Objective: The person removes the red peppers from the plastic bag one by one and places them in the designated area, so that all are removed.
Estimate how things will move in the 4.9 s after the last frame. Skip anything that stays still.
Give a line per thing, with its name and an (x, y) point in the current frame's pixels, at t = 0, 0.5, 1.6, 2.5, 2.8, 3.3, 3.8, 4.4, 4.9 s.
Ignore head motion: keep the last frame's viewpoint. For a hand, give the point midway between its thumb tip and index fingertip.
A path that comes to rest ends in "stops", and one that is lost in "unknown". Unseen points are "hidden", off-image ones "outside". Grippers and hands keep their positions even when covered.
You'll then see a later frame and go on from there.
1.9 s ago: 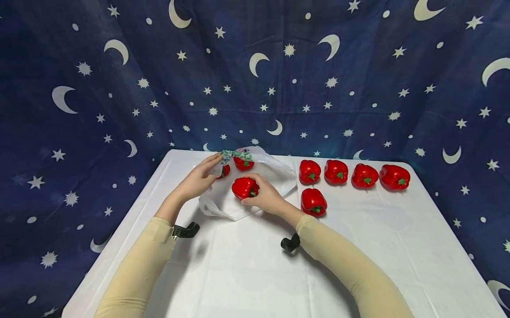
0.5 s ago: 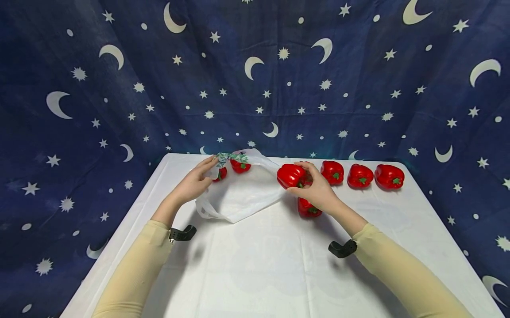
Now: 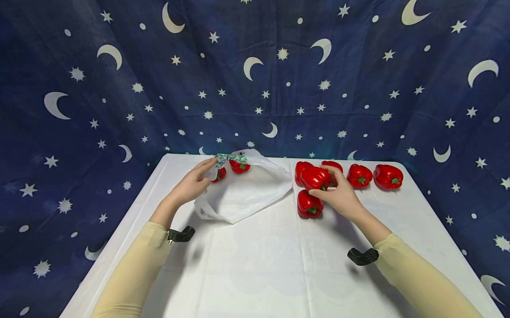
red bell pepper: (316, 178) (335, 185) (342, 200) stops
left hand: (214, 169) (215, 168) (215, 168) (215, 169) (215, 169) (214, 167) (214, 163) (213, 158) (213, 158)
right hand: (319, 178) (339, 185) (345, 199) (348, 203) (359, 197) (338, 184) (281, 193) (249, 190) (246, 181)

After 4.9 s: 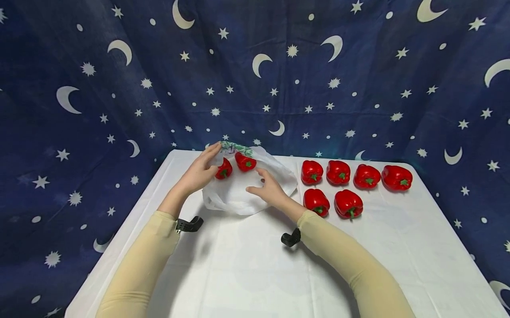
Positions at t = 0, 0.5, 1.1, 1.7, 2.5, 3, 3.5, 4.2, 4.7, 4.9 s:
red bell pepper: (245, 162) (245, 162) (245, 162) (246, 160) (245, 165) (247, 180) (248, 188) stops
left hand: (220, 155) (225, 156) (229, 152) (231, 151) (229, 151) (228, 153) stops
right hand: (253, 179) (253, 168) (250, 164) (245, 166) (248, 171) (252, 183) stops

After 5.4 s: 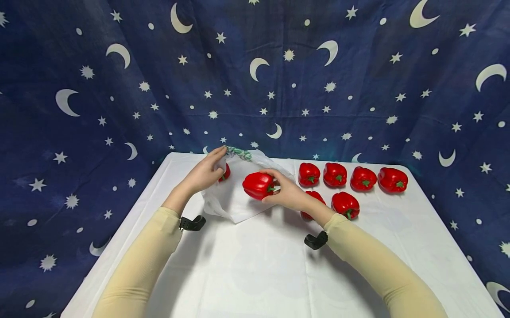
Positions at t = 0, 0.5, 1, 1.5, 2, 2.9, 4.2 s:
red bell pepper: (258, 185) (283, 181) (319, 178) (349, 180) (371, 186) (379, 204) (379, 204)
right hand: (262, 186) (288, 182) (324, 178) (355, 179) (378, 188) (387, 205) (386, 205)

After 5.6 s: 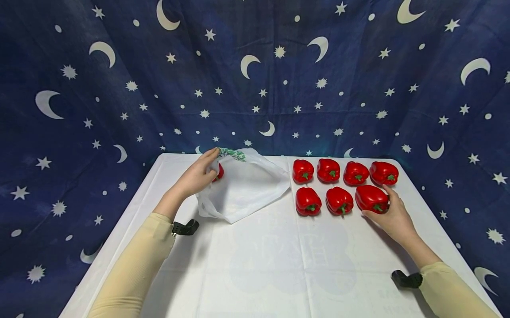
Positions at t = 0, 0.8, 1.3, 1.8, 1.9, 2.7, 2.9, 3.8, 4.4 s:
left hand: (218, 160) (218, 159) (216, 159) (216, 158) (216, 159) (216, 159) (216, 159) (212, 153) (205, 149)
right hand: (378, 199) (392, 190) (368, 180) (315, 184) (307, 186) (255, 192) (249, 190) (233, 181) (228, 178)

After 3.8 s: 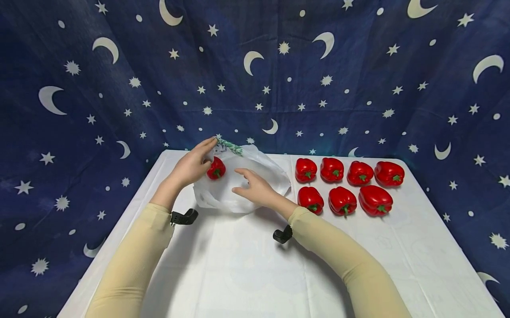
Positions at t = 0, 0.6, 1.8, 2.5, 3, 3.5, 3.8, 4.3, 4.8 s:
red bell pepper: (216, 168) (216, 168) (211, 163) (211, 163) (214, 164) (218, 167) (223, 170) (232, 176) (236, 184)
right hand: (235, 179) (230, 176) (213, 164) (211, 163) (214, 166) (218, 168) (222, 170) (231, 177) (235, 186)

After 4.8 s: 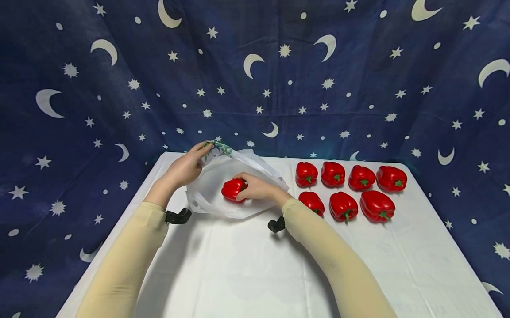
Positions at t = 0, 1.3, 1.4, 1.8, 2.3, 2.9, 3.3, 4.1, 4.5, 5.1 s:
red bell pepper: (234, 190) (237, 192) (236, 192) (238, 189) (254, 183) (285, 178) (305, 177) (342, 177) (361, 179) (385, 182)
right hand: (235, 189) (237, 193) (237, 192) (240, 189) (256, 182) (288, 178) (309, 176) (349, 176) (367, 177) (391, 179)

